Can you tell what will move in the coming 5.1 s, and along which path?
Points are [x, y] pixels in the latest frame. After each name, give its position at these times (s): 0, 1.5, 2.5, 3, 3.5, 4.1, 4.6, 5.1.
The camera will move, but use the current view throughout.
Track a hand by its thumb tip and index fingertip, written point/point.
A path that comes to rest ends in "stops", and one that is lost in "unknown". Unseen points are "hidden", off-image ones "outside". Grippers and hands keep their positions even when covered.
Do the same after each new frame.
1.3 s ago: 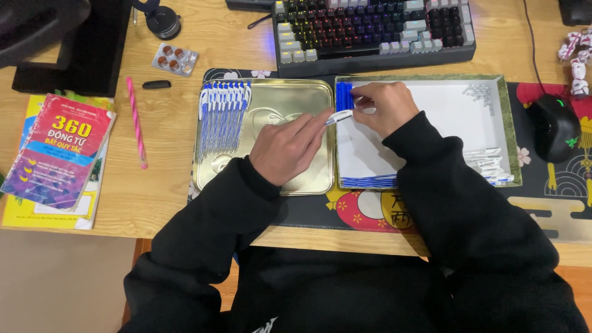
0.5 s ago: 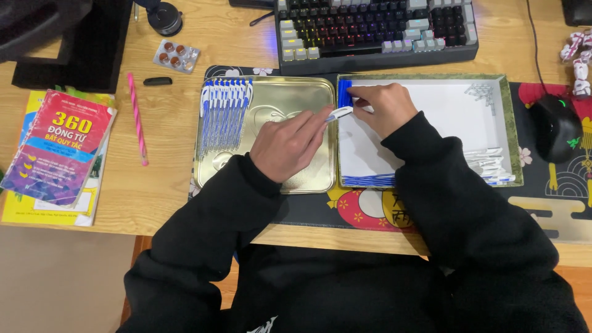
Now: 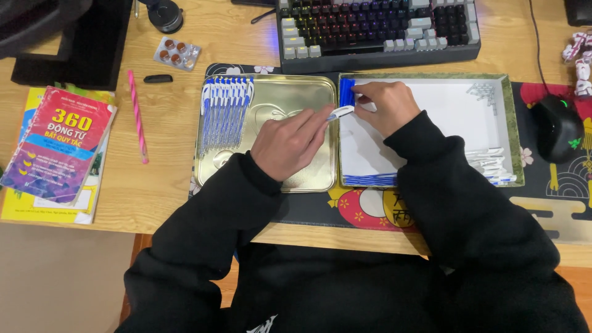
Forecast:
clear pen barrel with white clip: [333, 117] [331, 117] [317, 101] [318, 102] [319, 104] [339, 139] [328, 136] [325, 136]
blue ink refill: hidden hidden hidden hidden hidden hidden [368, 129] [377, 146]
left hand: [326, 124]/[333, 112] [325, 124]/[331, 111] [313, 109]/[319, 95] [313, 109]/[320, 97] [312, 112]/[320, 98] [336, 136]/[336, 135] [322, 134]/[357, 132] [312, 137]/[351, 130]
right hand: [357, 107]/[353, 86] [356, 112]/[357, 88] [356, 106]/[346, 96] [357, 104]/[349, 96] [357, 101]/[349, 88] [359, 141]/[351, 135] [404, 123]/[396, 119] [416, 143]/[409, 134]

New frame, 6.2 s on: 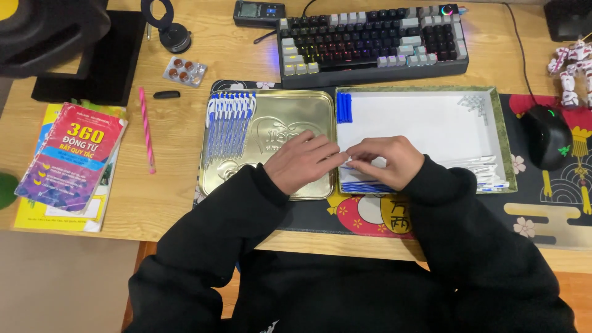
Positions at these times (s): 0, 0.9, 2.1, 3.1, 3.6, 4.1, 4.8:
clear pen barrel with white clip: [333, 157] [329, 152] [336, 151] [371, 158] [457, 164] [461, 164] [465, 163]
blue ink refill: hidden [372, 170] [373, 181] [373, 182] hidden hidden hidden
small clear pen tip: [350, 159] [439, 110] hidden hidden hidden hidden hidden
left hand: [340, 155]/[338, 158] [327, 144]/[344, 146] [339, 155]/[342, 143] [353, 173]/[372, 150] [339, 157]/[357, 139] [333, 156]/[353, 141] [331, 154]/[350, 139]
right hand: [352, 164]/[346, 154] [444, 117]/[441, 108] [368, 188]/[354, 174] [381, 160]/[375, 154] [502, 169]/[484, 157] [520, 174]/[506, 166] [514, 168]/[499, 159]

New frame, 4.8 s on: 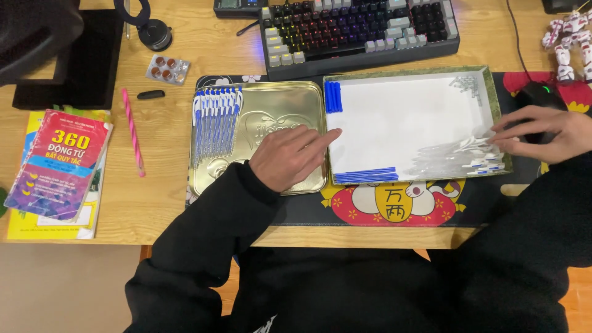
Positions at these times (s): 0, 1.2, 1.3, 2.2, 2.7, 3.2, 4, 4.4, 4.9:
clear pen barrel with white clip: [458, 146] [418, 130] [420, 132] [481, 172] [477, 192] [467, 197] [464, 169] [447, 164] [441, 164]
right hand: [507, 149]/[492, 140] [432, 136]/[433, 128] [433, 135]/[434, 127] [498, 181]/[483, 166] [498, 177]/[482, 155] [494, 208]/[483, 189] [495, 177]/[490, 158] [473, 167]/[469, 156] [471, 169]/[464, 155]

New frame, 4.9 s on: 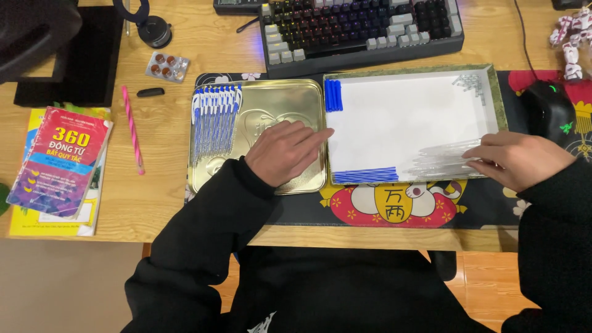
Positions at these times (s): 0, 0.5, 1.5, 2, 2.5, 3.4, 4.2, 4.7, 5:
blue and white ballpoint pen: [235, 117] [235, 117] [235, 117] [235, 117] [235, 117] hidden [243, 100] [276, 127] [304, 134]
left hand: [316, 145]/[329, 131] [317, 146]/[329, 132] [318, 147]/[329, 134] [317, 147]/[329, 135] [316, 144]/[327, 131] [255, 107]/[247, 95] [239, 109]/[235, 107] [285, 124]/[280, 121] [313, 133]/[316, 123]
right hand: [474, 169]/[467, 155] [438, 174]/[419, 156] [451, 174]/[437, 162] [459, 166]/[445, 145] [456, 165]/[447, 145] [433, 145]/[433, 128] [406, 134]/[402, 119] [382, 139]/[383, 139] [335, 171]/[337, 171]

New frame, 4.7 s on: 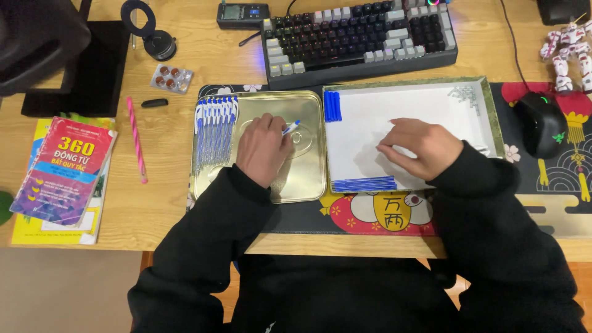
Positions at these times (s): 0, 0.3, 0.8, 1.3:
blue and white ballpoint pen: [278, 137] [304, 144] [316, 141] [320, 143]
left hand: [286, 134]/[281, 131] [314, 143]/[316, 133] [316, 147]/[328, 127] [316, 152]/[330, 125]
right hand: [380, 149]/[382, 149] [335, 179]/[338, 180] [319, 185]/[323, 186] [316, 187]/[326, 191]

